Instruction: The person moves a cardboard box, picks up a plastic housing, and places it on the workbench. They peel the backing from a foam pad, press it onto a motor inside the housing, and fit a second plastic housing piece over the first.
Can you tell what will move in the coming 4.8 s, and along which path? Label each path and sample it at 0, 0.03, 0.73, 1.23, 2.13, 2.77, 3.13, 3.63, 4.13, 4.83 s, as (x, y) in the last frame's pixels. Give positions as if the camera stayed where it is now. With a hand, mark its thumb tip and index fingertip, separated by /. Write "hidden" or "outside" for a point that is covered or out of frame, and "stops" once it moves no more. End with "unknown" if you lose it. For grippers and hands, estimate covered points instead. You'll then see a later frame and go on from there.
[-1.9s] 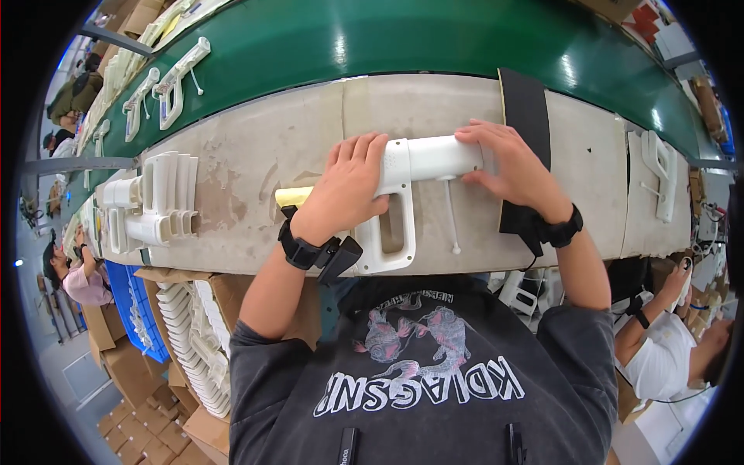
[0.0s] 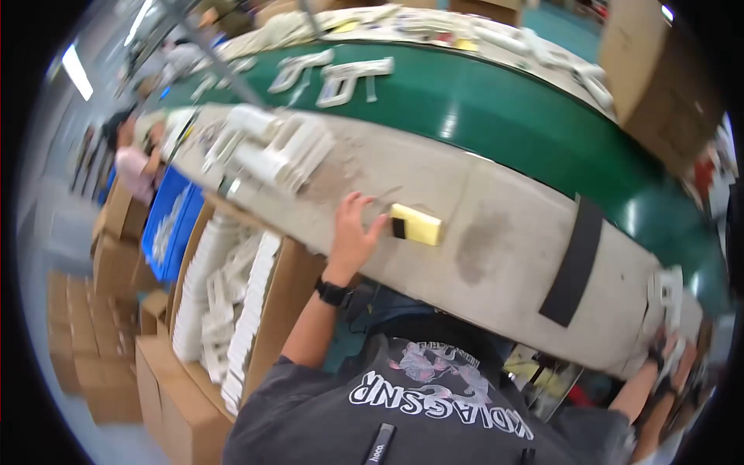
yellow backing sheet: (417, 226) (417, 226) (412, 220) (400, 217) (439, 272) (459, 257) (457, 258) (452, 258) stops
black foam pad: (399, 231) (399, 231) (402, 231) (406, 233) (453, 256) (475, 246) (474, 250) (467, 251) stops
white plastic housing half: hidden hidden hidden hidden hidden (243, 248) (217, 247) (239, 219) (334, 192) (327, 175)
left hand: (376, 219)/(364, 199) (377, 219)/(364, 199) (423, 237)/(393, 199) (417, 244)/(390, 205) (454, 266)/(456, 238) (249, 269)/(237, 251) (217, 272)/(209, 263) (181, 242)/(197, 237) (310, 200)/(320, 202) (390, 213)/(374, 189)
right hand: (678, 334)/(671, 329) (681, 331)/(674, 326) (530, 262)/(525, 251) (420, 241)/(411, 220) (466, 257)/(462, 249) (486, 243)/(483, 237) (484, 250)/(481, 243) (478, 249)/(474, 243) stops

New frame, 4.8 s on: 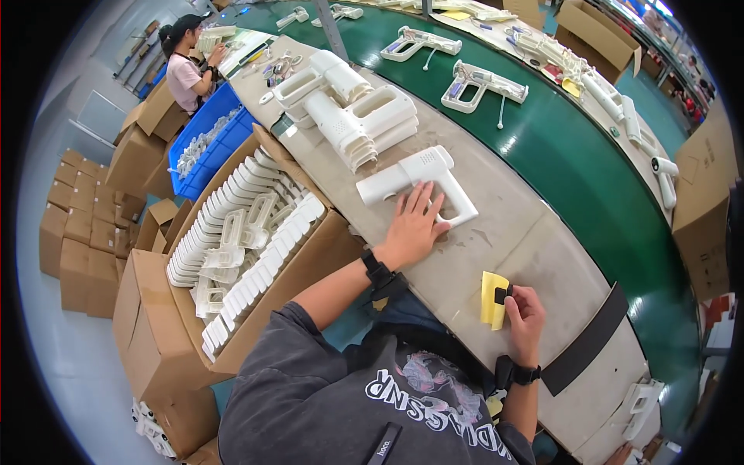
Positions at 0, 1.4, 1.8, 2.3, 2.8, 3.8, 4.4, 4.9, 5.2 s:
yellow backing sheet: (493, 300) (485, 296) (485, 344) (480, 324) (467, 308) (438, 309) (428, 319) (437, 325) (494, 414)
black foam pad: (501, 295) (496, 293) (499, 346) (501, 315) (539, 266) stops
black foam pad: hidden hidden hidden (485, 319) (488, 287) (464, 299) (488, 274) (482, 272) (482, 272)
white plastic housing half: (421, 179) (415, 164) stops
white housing half with motor and wires: (481, 85) (500, 115) (524, 240) (522, 272) stops
left hand: (447, 226)/(440, 195) (489, 128)/(463, 98) (488, 269)/(480, 230) (475, 319)/(488, 300) (464, 297)/(464, 290) (440, 299)/(442, 291) (424, 309)/(424, 308) (435, 313)/(437, 310) (464, 325)/(477, 321)
right hand: (509, 298)/(509, 290) (504, 298)/(505, 290) (506, 350)/(510, 333) (497, 327)/(503, 312) (537, 274)/(545, 261) (466, 310)/(471, 285) (497, 284)/(491, 269) (499, 304)/(496, 283) (499, 419)/(500, 414)

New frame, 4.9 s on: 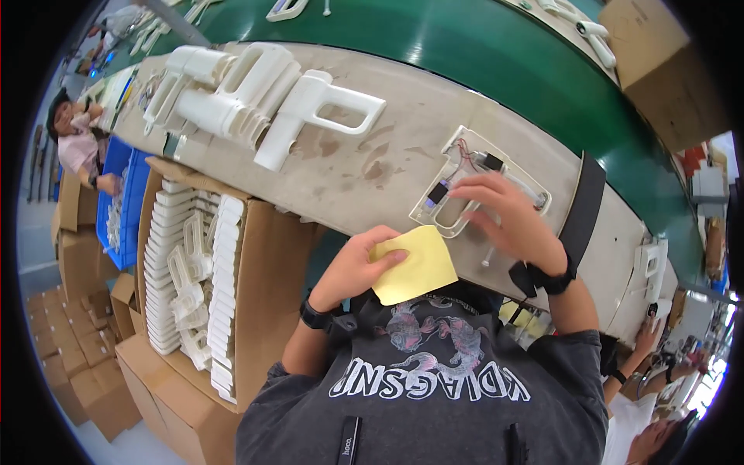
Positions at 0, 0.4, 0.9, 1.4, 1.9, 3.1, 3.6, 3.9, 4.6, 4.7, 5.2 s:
yellow backing sheet: (414, 265) (515, 324) hidden hidden hidden hidden hidden hidden hidden hidden hidden
white plastic housing half: (309, 112) (309, 112) (309, 112) (309, 112) (314, 104) (509, 213) (538, 186) (406, 98) (502, 144) (563, 141) (509, 187)
left hand: (406, 255)/(406, 250) (442, 255)/(454, 244) (391, 165)/(397, 161) (316, 137)/(314, 128) (313, 152)/(284, 128) (436, 206)/(465, 149) (497, 180)/(503, 127) (482, 165)/(485, 104) (439, 187)/(450, 155) (418, 143)/(433, 132) (327, 111)/(484, 201)
right hand: (470, 217)/(456, 196) (522, 327)/(520, 321) (465, 430)/(458, 434) (478, 354)/(475, 351) (522, 300)/(514, 292) (552, 221)/(562, 178) (538, 223)/(557, 170) (581, 188)/(586, 154) (610, 292)/(547, 232) (617, 289)/(567, 215) (619, 250)/(549, 216)

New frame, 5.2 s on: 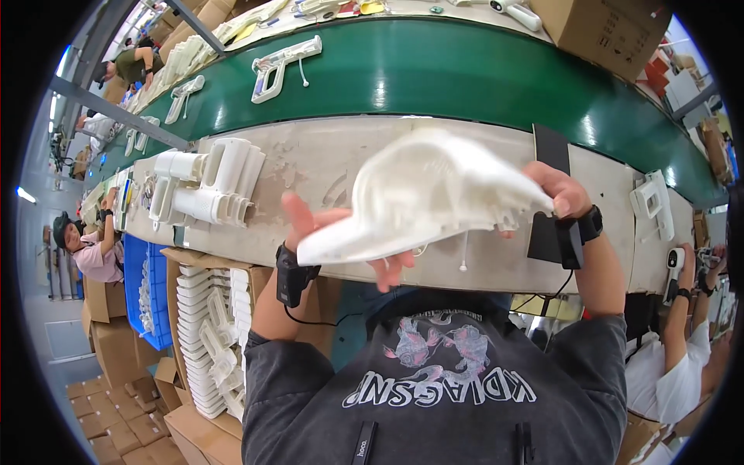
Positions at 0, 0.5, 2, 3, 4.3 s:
white plastic housing half: (424, 198) (462, 252) (408, 248) (512, 129) (451, 175)
left hand: (262, 192)/(406, 218) (386, 283)/(406, 234) (429, 232)/(432, 211) (341, 148)/(352, 128) (433, 235)/(430, 201)
right hand: (564, 211)/(491, 207) (514, 186)/(474, 143) (487, 260)/(470, 236) (561, 207)/(542, 176) (461, 260)/(464, 215)

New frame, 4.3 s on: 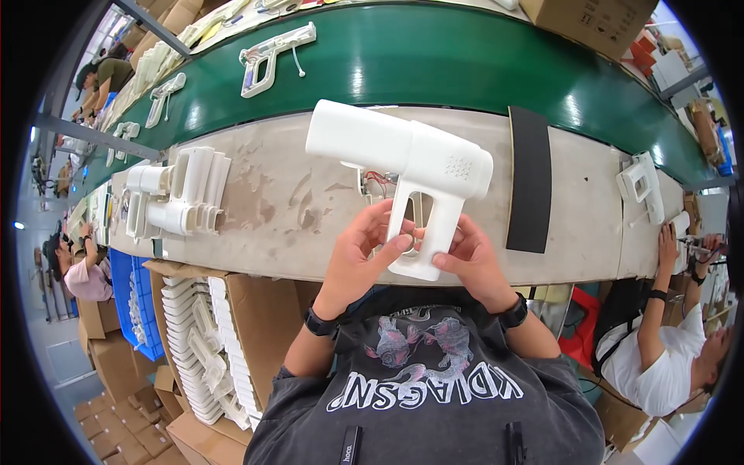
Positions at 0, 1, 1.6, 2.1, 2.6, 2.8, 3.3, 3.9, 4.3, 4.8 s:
white plastic housing half: (418, 169) (414, 189) (415, 197) (344, 195) (384, 206) (389, 197) (393, 198) (395, 182) (396, 188) (382, 194)
left hand: (400, 236)/(397, 198) (394, 249)/(394, 216) (419, 264)/(411, 223) (384, 247)/(394, 206) (390, 260)/(415, 229) (362, 234)/(395, 225) (335, 230)/(364, 217) (322, 163)/(323, 129) (357, 186)/(347, 149) (356, 196)/(341, 158)
right hand: (433, 260)/(435, 210) (471, 224)/(461, 193) (470, 190)/(462, 180) (485, 189)/(474, 156) (481, 179)/(466, 156) (485, 180)/(472, 160) (482, 180)/(473, 155) (508, 188)/(514, 189) (491, 201)/(473, 192) (504, 191)/(476, 158)

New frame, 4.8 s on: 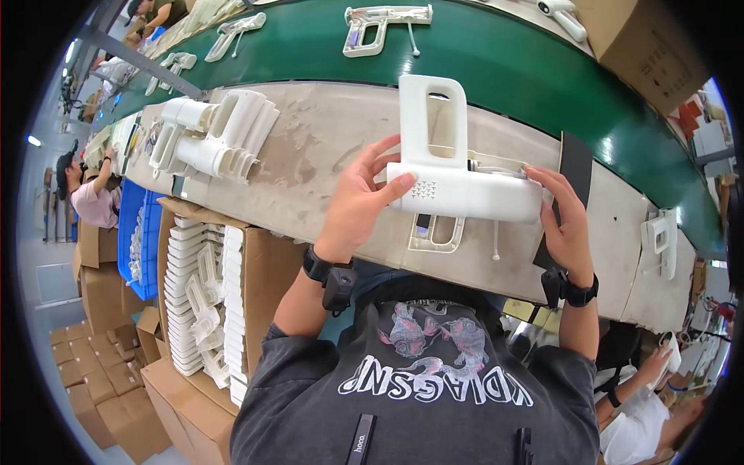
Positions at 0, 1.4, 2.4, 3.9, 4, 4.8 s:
white plastic housing half: (448, 180) (326, 141) (308, 163) (322, 163) stops
white plastic housing half: hidden hidden (240, 271) (412, 233) (413, 233) (505, 164)
left hand: (413, 177)/(401, 138) (267, 251)/(267, 231) (252, 279)/(226, 263) (346, 133)/(404, 146) (353, 136)/(407, 150) (423, 264)/(421, 220)
right hand: (547, 209)/(531, 171) (410, 123)/(384, 140) (377, 183)/(366, 153) (493, 272)/(485, 213) (498, 269)/(488, 212) (556, 172)/(534, 149)

